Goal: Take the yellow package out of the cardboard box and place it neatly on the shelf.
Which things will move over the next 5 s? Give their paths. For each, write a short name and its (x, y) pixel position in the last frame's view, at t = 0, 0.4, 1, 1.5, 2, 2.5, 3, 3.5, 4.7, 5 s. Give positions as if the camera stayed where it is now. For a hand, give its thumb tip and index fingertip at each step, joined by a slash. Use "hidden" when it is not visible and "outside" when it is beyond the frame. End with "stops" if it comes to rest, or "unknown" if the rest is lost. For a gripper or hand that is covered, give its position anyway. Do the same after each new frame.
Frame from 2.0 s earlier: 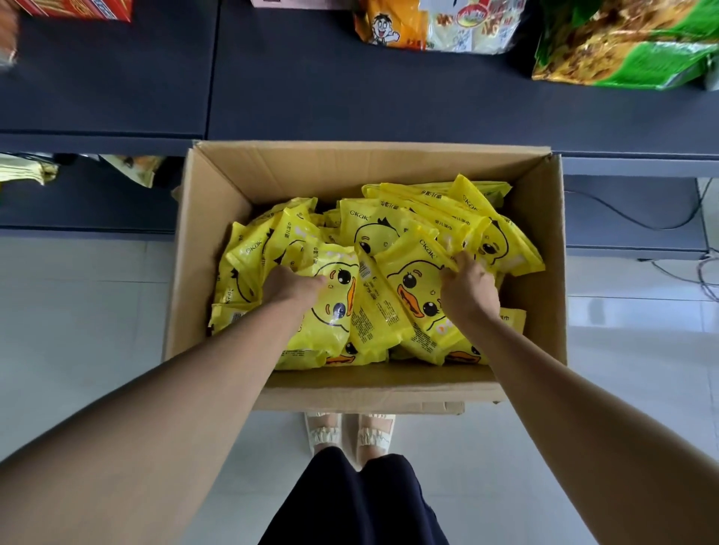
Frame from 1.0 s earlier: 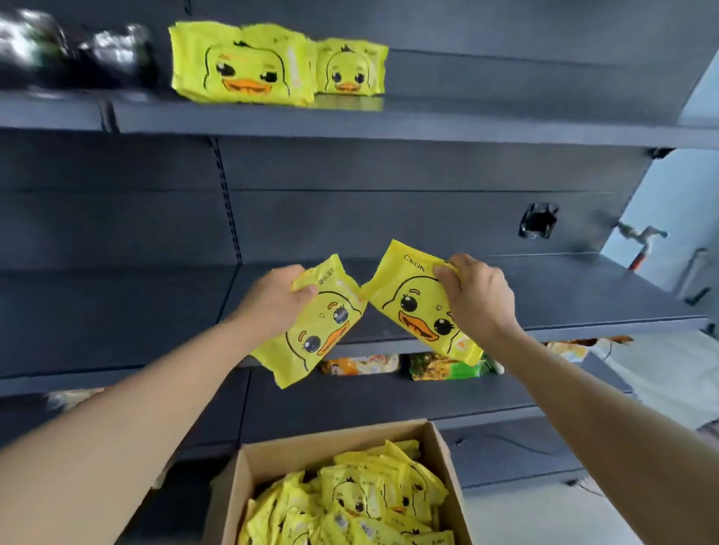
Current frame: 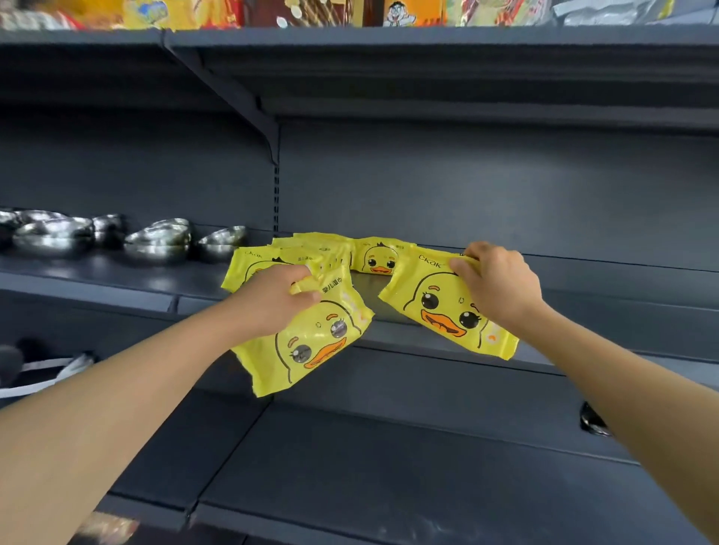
yellow duck wipes pack: (303, 331) (281, 275) (321, 220) (349, 217) (392, 239) (388, 263) (386, 261) (386, 261) hidden hidden
yellow duck wipes pack: (449, 303) (421, 277) (399, 256) (387, 254) (394, 264) hidden hidden hidden hidden hidden
left hand: (322, 287)/(309, 279) (297, 239)/(288, 249) (334, 192)/(329, 199) (361, 194)/(356, 200) (404, 224)/(402, 226) (392, 248)/(393, 238) (376, 240)/(374, 225) (348, 324)/(352, 305) outside outside
right hand: (454, 254)/(465, 267) (432, 236)/(442, 244) (396, 233)/(405, 235) (384, 242)/(389, 234) (443, 244)/(446, 231) (438, 261)/(439, 248) (431, 266)/(434, 247) (392, 353)/(404, 321) outside outside

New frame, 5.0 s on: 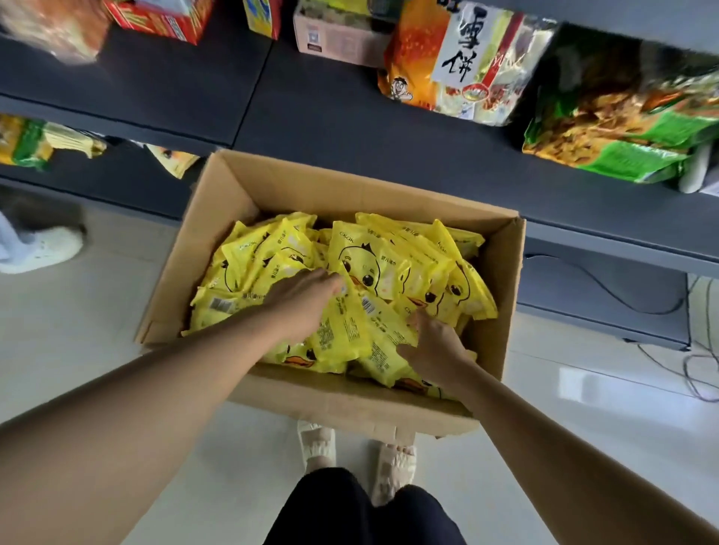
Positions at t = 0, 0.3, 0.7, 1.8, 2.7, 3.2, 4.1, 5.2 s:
yellow duck wipes pack: (340, 326) (340, 326) (323, 295) (295, 304) (305, 317) (296, 313) hidden hidden
yellow duck wipes pack: (384, 337) (384, 337) (379, 293) (395, 332) (376, 291) (369, 278) hidden hidden
left hand: (308, 309)/(339, 286) (321, 297)/(365, 277) (301, 282)/(323, 271) (303, 303)/(295, 256) (310, 291)/(322, 285) (298, 286)/(297, 277) unknown
right hand: (397, 345)/(409, 317) (374, 348)/(397, 311) (396, 313)/(398, 308) (418, 336)/(441, 304) (393, 274)/(403, 262) (387, 287)/(395, 282) unknown

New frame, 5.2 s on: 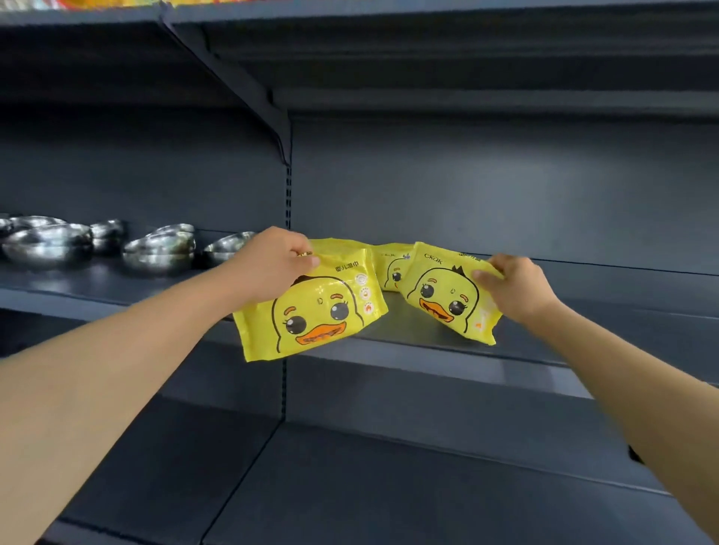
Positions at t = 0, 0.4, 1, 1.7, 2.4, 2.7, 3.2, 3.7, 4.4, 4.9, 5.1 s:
yellow duck wipes pack: (312, 306) (326, 266) (392, 255) (412, 277) (398, 277) stops
yellow duck wipes pack: (452, 292) (413, 273) (440, 274) (440, 274) hidden hidden hidden hidden hidden hidden hidden
left hand: (320, 256)/(316, 270) (335, 224)/(335, 236) (404, 218)/(406, 230) (397, 251)/(417, 242) (382, 320)/(389, 293) (357, 451)/(367, 421) outside outside outside outside outside
right hand: (475, 268)/(480, 283) (421, 253)/(425, 256) (445, 238)/(452, 233) (485, 264)/(492, 250) (456, 333)/(465, 313) (419, 486)/(430, 457) outside outside outside outside outside

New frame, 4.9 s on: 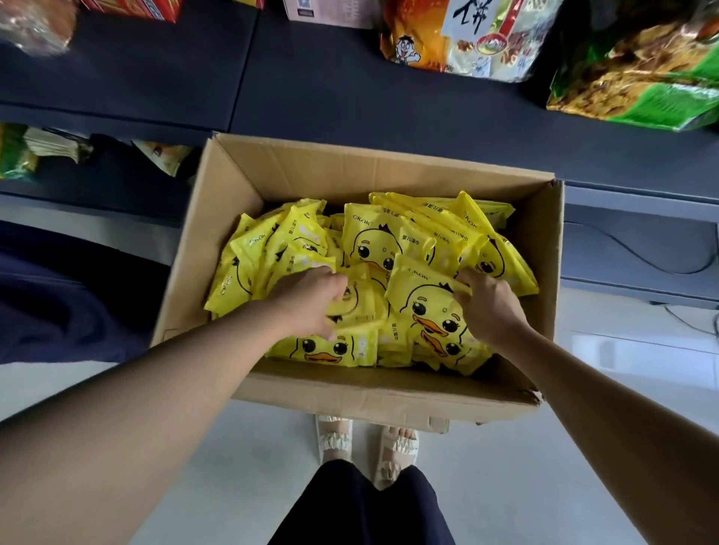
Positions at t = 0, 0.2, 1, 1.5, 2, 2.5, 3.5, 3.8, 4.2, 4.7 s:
yellow duck wipes pack: (337, 301) (334, 313) (318, 268) (335, 285) (317, 302) (312, 223) hidden hidden hidden hidden
yellow duck wipes pack: (434, 309) (431, 310) (420, 302) (413, 291) (411, 284) (566, 162) hidden hidden hidden hidden
left hand: (337, 333)/(337, 296) (317, 309)/(312, 291) (301, 270)/(293, 269) (329, 252)/(359, 234) (322, 267)/(318, 271) (304, 138)/(319, 159) unknown
right hand: (457, 289)/(455, 272) (461, 292)/(459, 273) (449, 286)/(444, 274) (444, 276)/(439, 268) (442, 270)/(439, 268) (638, 120)/(629, 131) unknown

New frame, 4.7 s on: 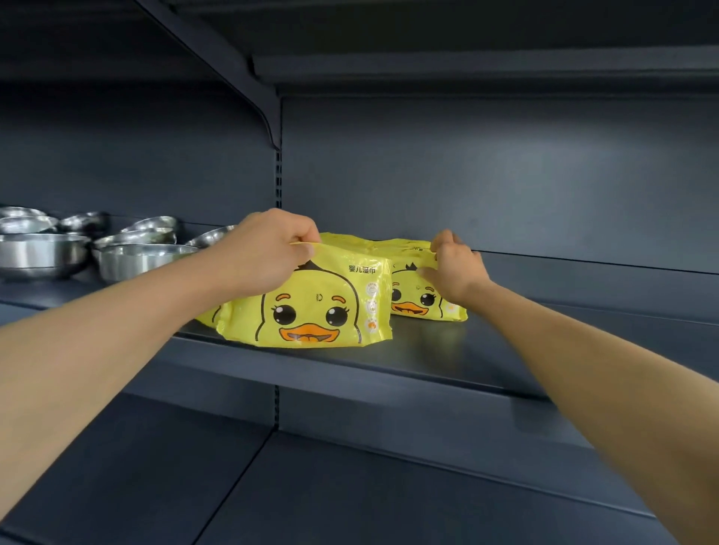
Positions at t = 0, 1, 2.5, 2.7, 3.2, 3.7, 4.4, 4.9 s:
yellow duck wipes pack: (309, 300) (403, 292) hidden hidden hidden hidden hidden (361, 334)
yellow duck wipes pack: (421, 287) (462, 287) hidden hidden hidden hidden hidden hidden
left hand: (312, 239)/(317, 257) (392, 257)/(404, 243) outside outside outside outside outside outside
right hand: (421, 264)/(435, 246) (502, 286)/(509, 260) outside outside outside outside outside outside

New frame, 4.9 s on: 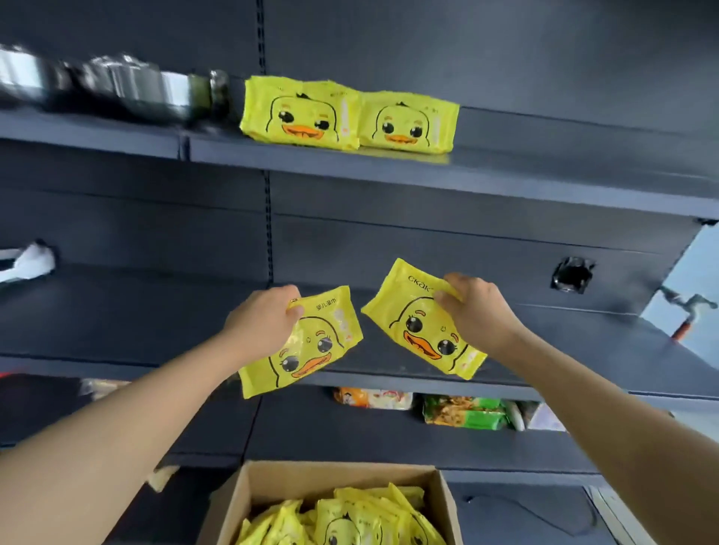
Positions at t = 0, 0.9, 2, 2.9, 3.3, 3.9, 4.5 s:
yellow duck wipes pack: (301, 343) (326, 149) (415, 132) (412, 120) hidden hidden hidden
yellow duck wipes pack: (426, 319) (420, 120) (457, 102) hidden hidden hidden hidden
left hand: (298, 300)/(295, 310) (326, 106)/(324, 109) (423, 108)/(430, 106) (298, 265)/(309, 261) (283, 429)/(286, 424) outside outside
right hand: (439, 289)/(445, 300) (410, 87)/(405, 86) (476, 106)/(474, 99) (368, 284)/(370, 265) (365, 451)/(367, 430) (371, 534)/(374, 516) (344, 532)/(355, 512)

